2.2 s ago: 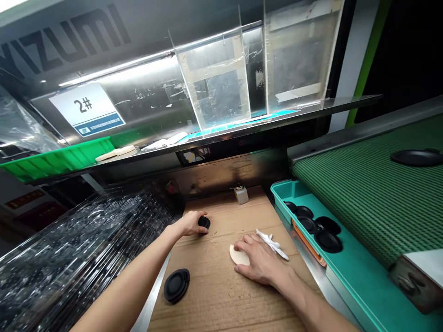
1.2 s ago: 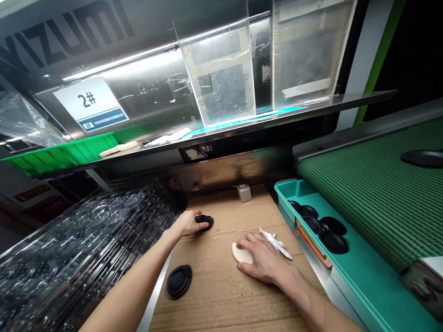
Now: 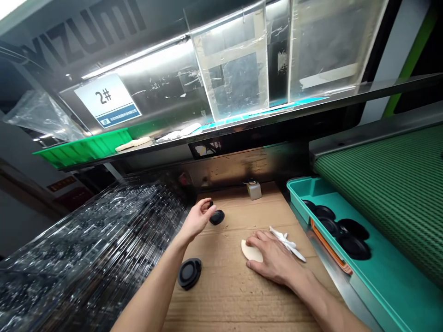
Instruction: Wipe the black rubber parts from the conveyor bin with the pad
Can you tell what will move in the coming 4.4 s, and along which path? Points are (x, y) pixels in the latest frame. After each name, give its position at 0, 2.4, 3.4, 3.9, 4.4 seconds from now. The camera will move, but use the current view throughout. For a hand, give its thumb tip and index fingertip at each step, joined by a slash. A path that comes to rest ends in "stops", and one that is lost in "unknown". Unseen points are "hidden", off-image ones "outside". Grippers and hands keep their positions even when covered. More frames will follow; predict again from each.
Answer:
white half-round pad: (251, 251) hidden (244, 235) (246, 243) (246, 253)
round black rubber part: hidden (347, 170) (261, 225) (238, 240) (243, 238)
left hand: (216, 208)/(214, 203) (368, 165)/(341, 162) (240, 226)/(250, 222) stops

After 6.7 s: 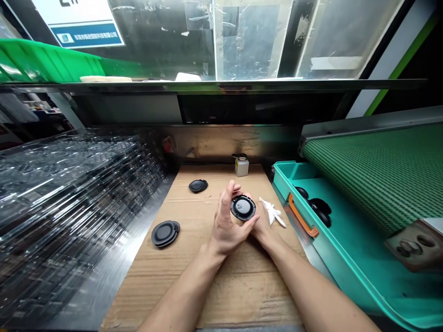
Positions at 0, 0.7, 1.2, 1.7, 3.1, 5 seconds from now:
white half-round pad: (236, 200) (234, 203) (250, 193) (232, 210) (236, 221) (245, 222)
round black rubber part: (243, 207) (228, 205) (221, 200) (225, 209) (230, 209) hidden
left hand: (249, 211)/(230, 184) (225, 196)/(234, 193) (215, 193)/(223, 193) (217, 193)/(231, 205) (229, 194)/(239, 206) unknown
right hand: (238, 207)/(240, 201) (237, 200)/(235, 196) (254, 189)/(252, 185) (234, 202)/(233, 204) (243, 211)/(240, 213) outside

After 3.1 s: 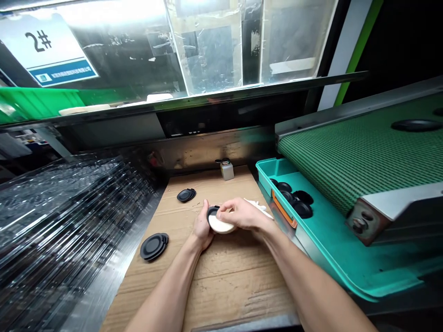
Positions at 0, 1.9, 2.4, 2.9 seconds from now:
white half-round pad: (221, 224) (231, 224) stops
round black rubber part: (154, 246) hidden hidden outside
round black rubber part: (213, 213) hidden hidden outside
orange air blow gun: hidden (421, 316) outside outside
right hand: (225, 213)/(224, 215) outside outside outside

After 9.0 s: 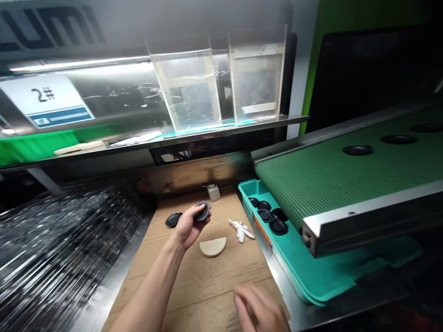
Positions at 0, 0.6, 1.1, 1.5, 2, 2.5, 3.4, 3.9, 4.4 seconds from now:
white half-round pad: (213, 246) (189, 226) (186, 235) (188, 228) (193, 239) (197, 248) (190, 238) (194, 235) (205, 232)
round black rubber part: (201, 213) (179, 235) (184, 242) (186, 240) (186, 238) (189, 238) (188, 244) (190, 241) (181, 235)
left hand: (205, 206)/(207, 204) (171, 226)/(181, 224) (186, 229)/(196, 227) (184, 229)/(193, 227) (181, 228)/(188, 225) (187, 229)/(195, 224) (189, 230)/(197, 225) (189, 230)/(196, 226) (175, 232)/(183, 222)
right hand: (236, 298)/(226, 284) (192, 228)/(193, 221) (187, 242)/(183, 232) (187, 245)/(182, 239) (191, 246)/(194, 229) (196, 240)/(196, 243) (196, 229)/(197, 229) (198, 230)/(201, 230) (207, 227)/(209, 228)

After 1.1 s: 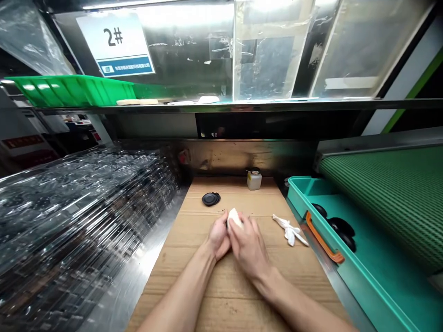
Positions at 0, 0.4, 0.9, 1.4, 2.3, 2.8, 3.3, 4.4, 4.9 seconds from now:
white half-round pad: (235, 218) (236, 211) (242, 225) (243, 235) (236, 222) (239, 220) (250, 220) (253, 239) (253, 239)
round black rubber part: (228, 224) (229, 223) (229, 220) (234, 221) (232, 227) (234, 224) (225, 216) (223, 222) (237, 232)
white cloth-wrapped stick: (291, 231) (291, 231) (291, 231) (291, 231) (291, 231) (291, 231) (291, 231) (272, 216) (246, 223)
left hand: (231, 211)/(241, 211) (228, 210)/(238, 210) (225, 209)/(233, 207) (233, 211)/(241, 208) (234, 213)/(243, 210) (234, 213)/(242, 211) (220, 210)/(229, 203) (210, 209)/(232, 216) (225, 207)/(251, 231)
right hand: (234, 225)/(229, 213) (233, 229)/(227, 220) (239, 232)/(241, 213) (243, 226)/(241, 229) (245, 214)/(244, 215) (246, 215)/(247, 217) (255, 216)/(254, 217) (265, 217)/(267, 219) (246, 224)/(241, 224)

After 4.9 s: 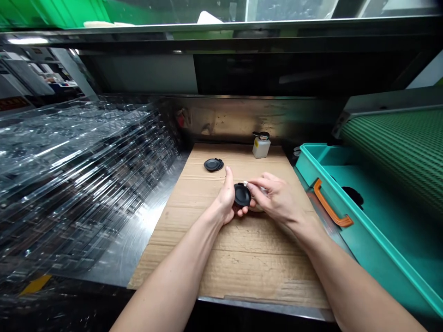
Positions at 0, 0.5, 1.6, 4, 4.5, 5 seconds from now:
round black rubber part: (214, 165) (214, 165) (214, 165) outside (234, 297) (210, 305)
round black rubber part: (241, 195) (247, 204) (229, 187) outside (234, 297) (210, 305)
white cloth-wrapped stick: (250, 186) hidden (275, 183) (294, 196) stops
left hand: (229, 169)/(256, 194) (244, 175)/(260, 207) (217, 175)/(240, 183) (271, 324)/(270, 315) (226, 279)/(233, 282) (219, 319)/(215, 288)
right hand: (252, 186)/(245, 187) (251, 193)/(251, 199) (277, 184)/(273, 185) outside outside outside

